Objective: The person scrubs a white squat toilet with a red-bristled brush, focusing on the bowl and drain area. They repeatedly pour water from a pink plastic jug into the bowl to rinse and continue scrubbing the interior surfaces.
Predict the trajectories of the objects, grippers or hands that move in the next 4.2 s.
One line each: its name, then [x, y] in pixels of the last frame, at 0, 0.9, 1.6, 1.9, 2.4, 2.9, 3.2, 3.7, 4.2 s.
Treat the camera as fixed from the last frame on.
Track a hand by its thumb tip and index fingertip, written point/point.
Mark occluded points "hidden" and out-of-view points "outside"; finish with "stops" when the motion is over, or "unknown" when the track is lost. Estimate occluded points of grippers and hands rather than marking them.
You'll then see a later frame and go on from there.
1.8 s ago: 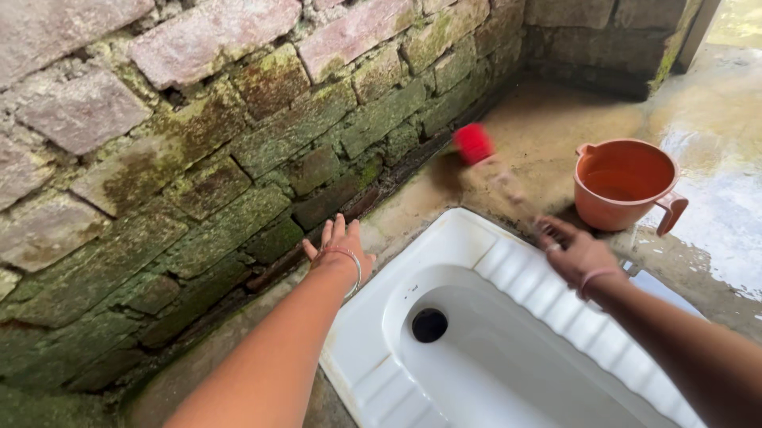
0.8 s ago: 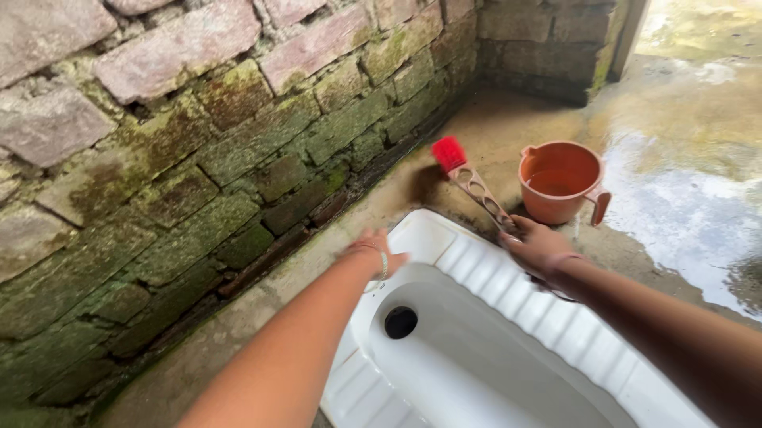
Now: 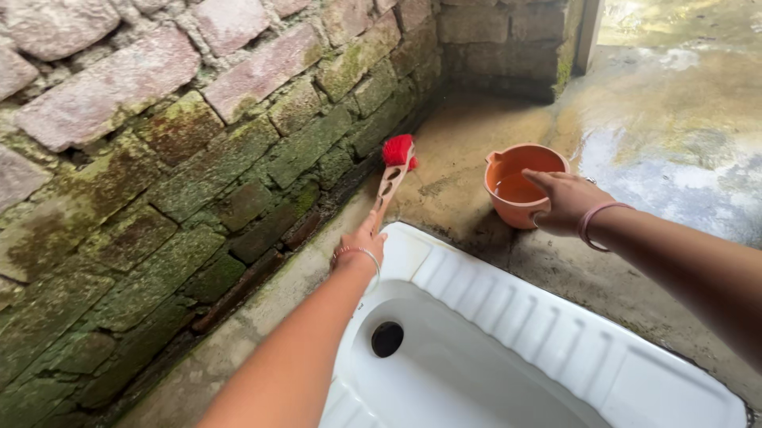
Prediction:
red-bristled toilet brush: [385, 194] [380, 176] [395, 195] [409, 168] [384, 174] [375, 204] [400, 201] [412, 208] [400, 211]
left hand: [385, 237]/[372, 212] [353, 225]/[357, 194] [363, 251]/[366, 214] [407, 200]/[396, 172] [378, 214]/[367, 184] [355, 258]/[354, 225] [385, 261]/[383, 226] [391, 267]/[393, 231] [380, 271]/[380, 237]
right hand: [535, 216]/[525, 167] [522, 237]/[519, 192] [524, 247]/[523, 193] [529, 247]/[527, 195] [533, 249]/[528, 195] [534, 248]/[524, 187] [533, 243]/[512, 188] [540, 246]/[519, 193] [541, 248]/[520, 195]

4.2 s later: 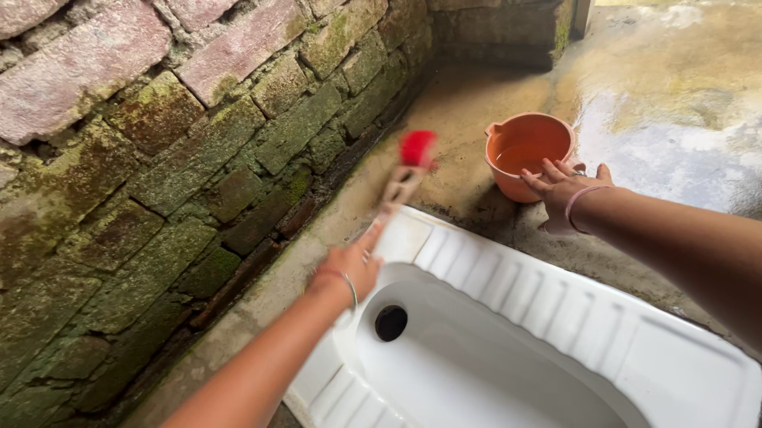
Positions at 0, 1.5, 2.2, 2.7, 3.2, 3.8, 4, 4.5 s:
red-bristled toilet brush: [394, 197] [428, 201] [364, 191] [363, 189] [366, 187] [395, 197] [417, 195] [418, 190]
left hand: [376, 262]/[375, 226] [397, 270]/[401, 228] [359, 240]/[351, 203] [360, 239]/[350, 203] [365, 237]/[358, 200] [382, 258]/[382, 216] [380, 266]/[384, 225] [379, 263]/[385, 221]
right hand: [545, 229]/[521, 174] [551, 231]/[522, 173] [549, 235]/[523, 176] [548, 233]/[524, 177] [555, 233]/[524, 178] [567, 223]/[522, 178] [567, 227]/[523, 179] [561, 232]/[524, 173]

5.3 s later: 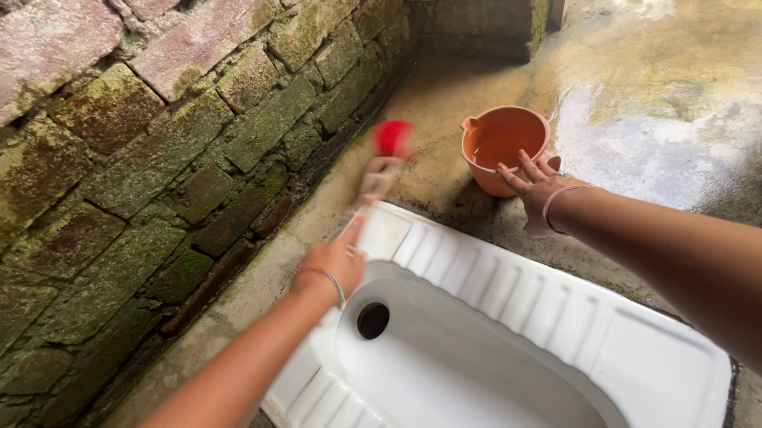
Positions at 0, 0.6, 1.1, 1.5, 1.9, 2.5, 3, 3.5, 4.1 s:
red-bristled toilet brush: [371, 191] [404, 198] [403, 198] [384, 196] [339, 186] [376, 195] [349, 180] [326, 184] [352, 167]
left hand: [358, 259]/[357, 217] [366, 277]/[374, 230] [361, 279]/[369, 232] [357, 272]/[360, 226] [335, 251]/[332, 210] [357, 278]/[357, 230] [338, 244]/[332, 200] [299, 240]/[303, 198] [322, 227]/[327, 188]

